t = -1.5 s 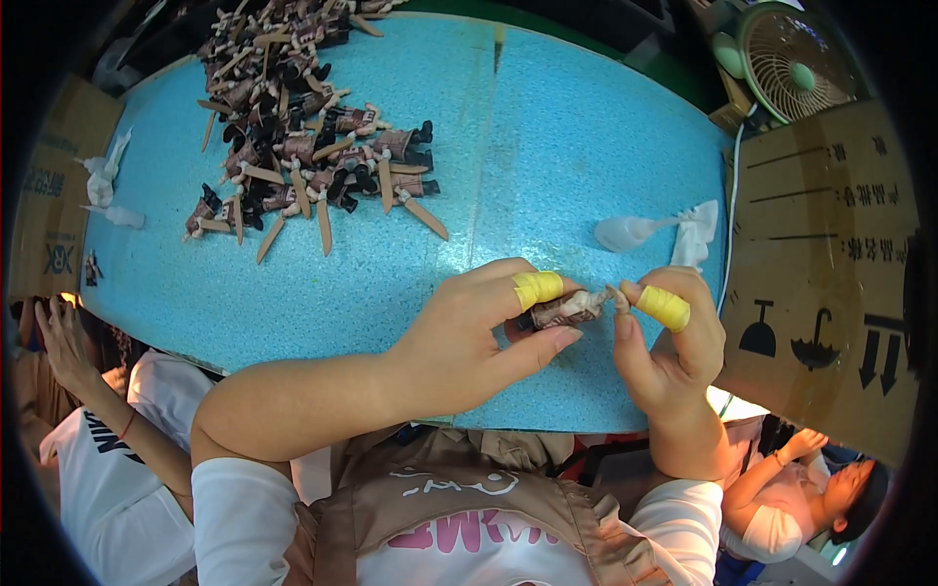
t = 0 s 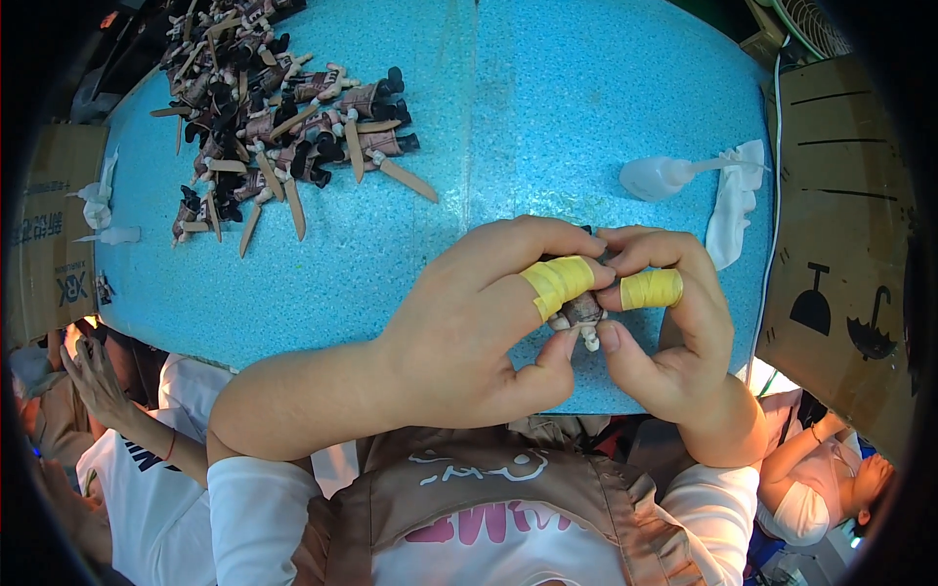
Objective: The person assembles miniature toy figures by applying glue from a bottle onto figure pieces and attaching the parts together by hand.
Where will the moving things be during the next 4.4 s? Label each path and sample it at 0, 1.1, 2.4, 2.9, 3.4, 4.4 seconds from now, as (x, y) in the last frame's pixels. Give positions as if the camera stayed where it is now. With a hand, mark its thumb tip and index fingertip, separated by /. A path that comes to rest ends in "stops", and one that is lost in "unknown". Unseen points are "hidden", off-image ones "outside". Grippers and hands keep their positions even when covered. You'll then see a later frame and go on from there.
toy warrior figure with sword: (582, 305) (588, 284) (606, 278) (581, 306) (573, 300) hidden
small beige toy fur collar: (586, 328) (594, 249) (625, 253) (569, 311) (560, 302) hidden
left hand: (555, 330)/(601, 268) (575, 364)/(580, 230) (582, 353)/(604, 212) (585, 339)/(581, 199) (571, 330)/(583, 198) (445, 112)/(377, 91)
right hand: (598, 329)/(612, 295) (590, 357)/(622, 236) (611, 363)/(633, 243) (586, 324)/(608, 286) (574, 344)/(601, 285) (636, 198)/(647, 162)

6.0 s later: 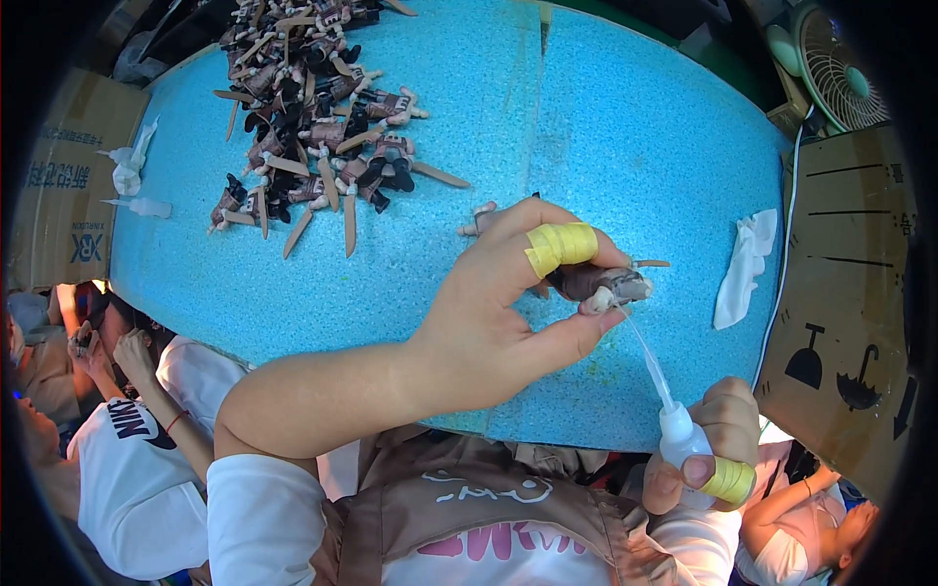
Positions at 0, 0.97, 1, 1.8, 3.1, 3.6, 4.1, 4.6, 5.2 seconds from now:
clear plastic glue bottle: (684, 447) (699, 444) (699, 444) (695, 443) (678, 240) stops
toy warrior figure with sword: (594, 284) (601, 274) (602, 274) (602, 285) (520, 237) (548, 279) (611, 353) (619, 347) (620, 354)
small beige toy fur collar: hidden hidden hidden hidden hidden hidden (658, 352) (648, 348) (622, 372)
left hand: (587, 322)/(610, 264) (577, 309)/(603, 255) (577, 308)/(603, 255) (577, 318)/(598, 260) (531, 258)/(542, 223) (556, 306)/(573, 260) (597, 381)/(619, 331) (608, 377)/(628, 327) (595, 385)/(636, 333)
right hand: (647, 465)/(680, 466) (658, 468)/(688, 460) (661, 467)/(689, 460) (665, 457)/(687, 460) (814, 459)/(826, 465) (800, 435)/(809, 428) (644, 370)/(680, 352) (627, 372)/(668, 357) (627, 383)/(653, 359)

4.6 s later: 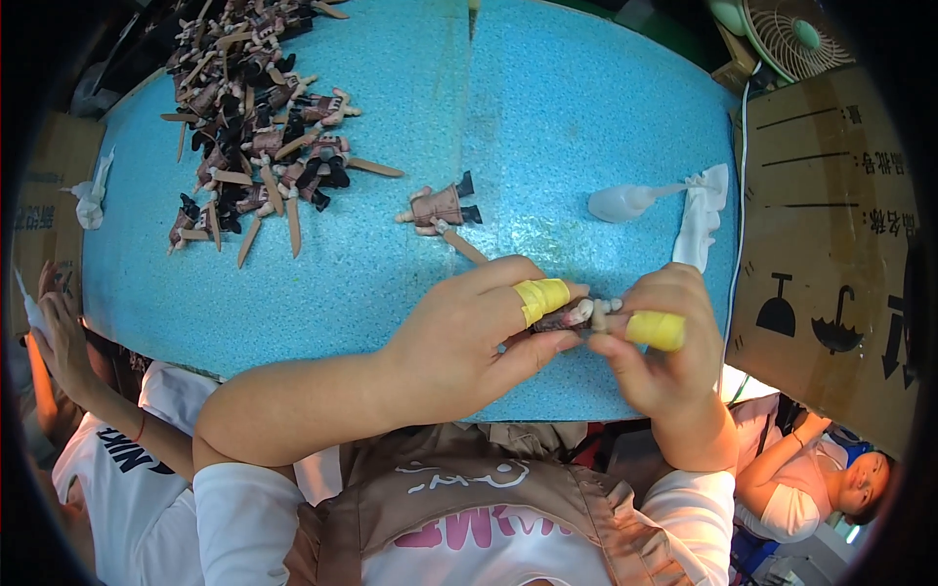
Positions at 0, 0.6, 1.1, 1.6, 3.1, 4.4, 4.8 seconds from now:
small beige toy fur collar: (599, 314) (574, 340) (566, 336) (558, 335) (574, 282) (580, 282) (589, 272)
left hand: (563, 347)/(577, 295) (549, 356)/(583, 300) (537, 347)/(578, 295) (540, 335)/(571, 293) (551, 388)/(564, 267) (559, 391)/(568, 256) (564, 392)/(581, 245)
right hand: (582, 340)/(620, 320) (583, 352)/(604, 324) (579, 338)/(585, 310) (570, 335)/(582, 310) (564, 381)/(589, 278) (566, 384)/(597, 279) (575, 373)/(600, 270)

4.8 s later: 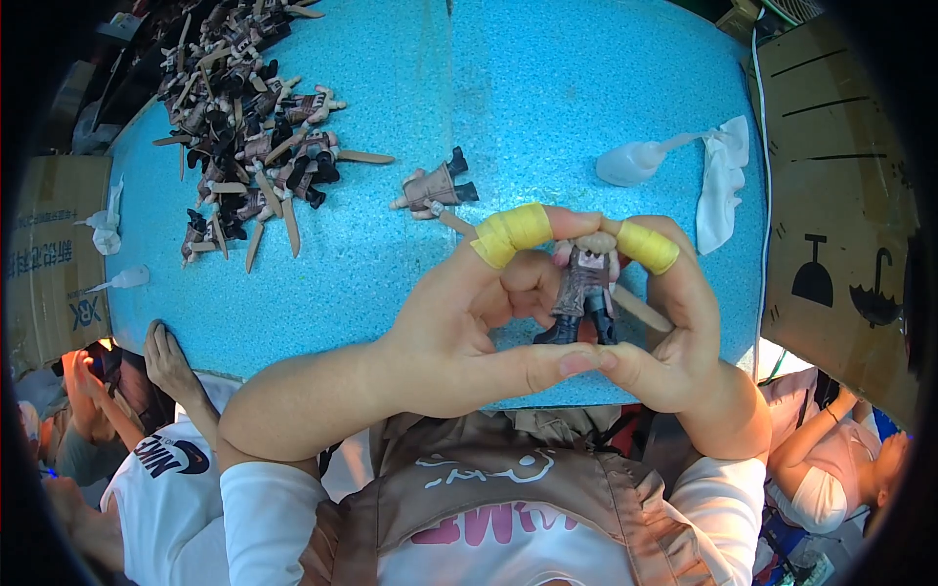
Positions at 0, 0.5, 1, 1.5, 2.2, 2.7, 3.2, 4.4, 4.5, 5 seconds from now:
clear plastic glue bottle: (629, 163) (629, 163) (629, 163) (626, 162) (622, 237) (705, 315) (673, 411) (684, 397) stops
toy warrior figure with sword: (586, 281) (570, 297) (556, 276) hidden hidden hidden hidden hidden hidden hidden
toy warrior figure with sword: (431, 188) (431, 188) (431, 188) (431, 188) (557, 206) (520, 235) (514, 242) (520, 226) (521, 229) (520, 234)
small beige toy fur collar: (595, 242) (559, 306) (545, 270) hidden hidden hidden hidden hidden hidden hidden
left hand: (576, 378)/(584, 212) (570, 330)/(583, 205) (561, 281)/(567, 193) (478, 66)/(427, 61) (542, 251)/(534, 195) (534, 276)/(543, 206) (526, 276)/(537, 214) (524, 257)/(535, 196) (522, 256)/(536, 200) (526, 268)/(535, 205)
right hand: (586, 356)/(609, 238) (582, 319)/(597, 281) (670, 251)/(728, 167) (623, 188)/(634, 153) (630, 258)/(600, 200) (680, 361)/(723, 293) (632, 445)/(686, 420) (632, 448)/(684, 421) (635, 444)/(687, 415) (645, 442)/(683, 415)

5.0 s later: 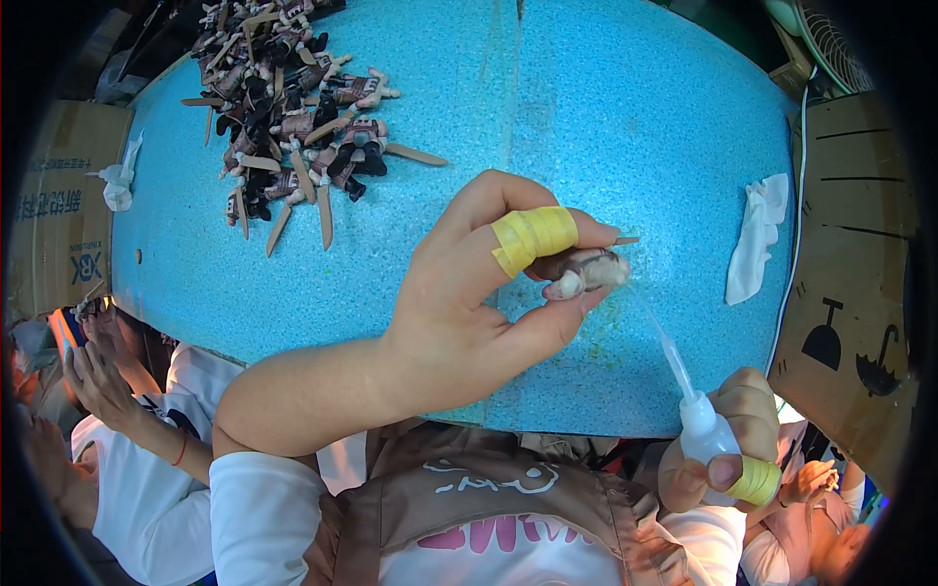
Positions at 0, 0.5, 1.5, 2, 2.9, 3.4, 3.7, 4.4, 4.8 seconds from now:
clear plastic glue bottle: (708, 439) (698, 434) (673, 238) stops
toy warrior figure with sword: (582, 270) (579, 270) (506, 228) (507, 211) (601, 323) (594, 332) (603, 330) (611, 336) (604, 342)
small beige toy fur collar: hidden hidden hidden hidden (711, 370) (642, 335) (647, 325) (617, 355) (605, 359)
left hand: (573, 299)/(598, 241) (575, 311)/(597, 240) (514, 239)/(518, 194) (518, 210)/(521, 172) (594, 346)/(621, 292) (601, 363)/(623, 310) (603, 362)/(635, 305) (584, 362)/(634, 311) (572, 359)/(627, 313)
right hand: (663, 481)/(702, 460) (656, 485)/(694, 458) (769, 452)/(826, 476) (811, 275)/(812, 268) (709, 384)/(734, 359) (633, 344)/(653, 324) (628, 354)/(668, 330) (603, 370)/(646, 330) (619, 362)/(634, 328)

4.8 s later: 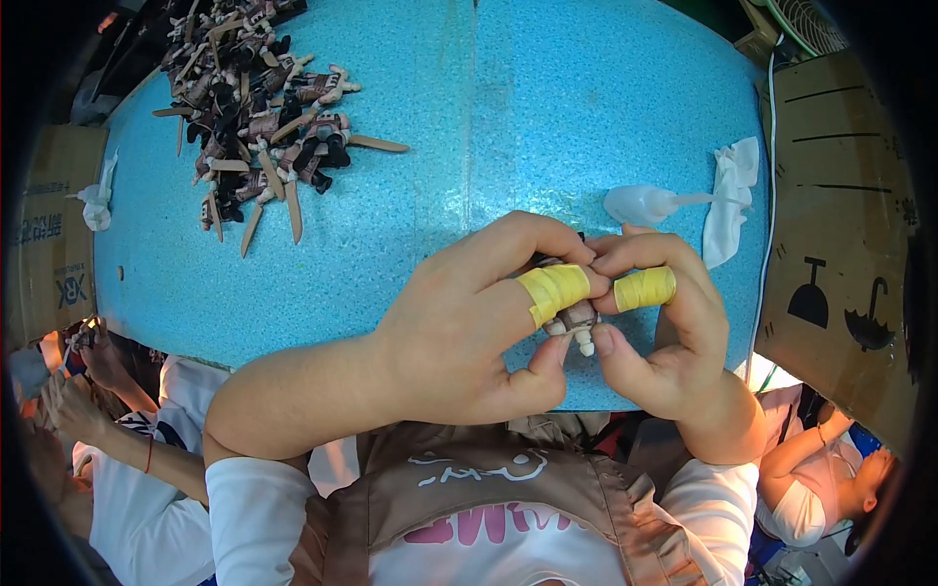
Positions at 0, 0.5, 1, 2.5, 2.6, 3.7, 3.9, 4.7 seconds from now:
clear plastic glue bottle: (639, 205) (639, 205) (639, 205) (639, 205) (639, 205) (640, 204) (640, 197) (692, 240)
toy warrior figure with sword: (576, 311) (579, 265) (589, 292) (571, 310) (570, 310) (533, 200) outside hidden
toy warrior figure with sword: (328, 127) (328, 127) (328, 127) (328, 127) (328, 127) (328, 127) (355, 132) (527, 185)
small beige toy fur collar: (580, 330) (585, 251) (594, 255) (557, 317) (556, 317) (525, 195) hidden hidden
left hand: (547, 332)/(597, 280) (561, 276)/(573, 220) (567, 377)/(583, 237) (576, 344)/(586, 216) (577, 345)/(585, 216) (544, 204)/(536, 125) outside (537, 211)/(521, 148)
right hand: (597, 332)/(607, 295) (574, 326)/(603, 238) (588, 373)/(611, 239) (583, 324)/(600, 294) (583, 324)/(600, 294) (636, 226)/(651, 190) (634, 219)/(647, 192) (656, 262)/(666, 193)

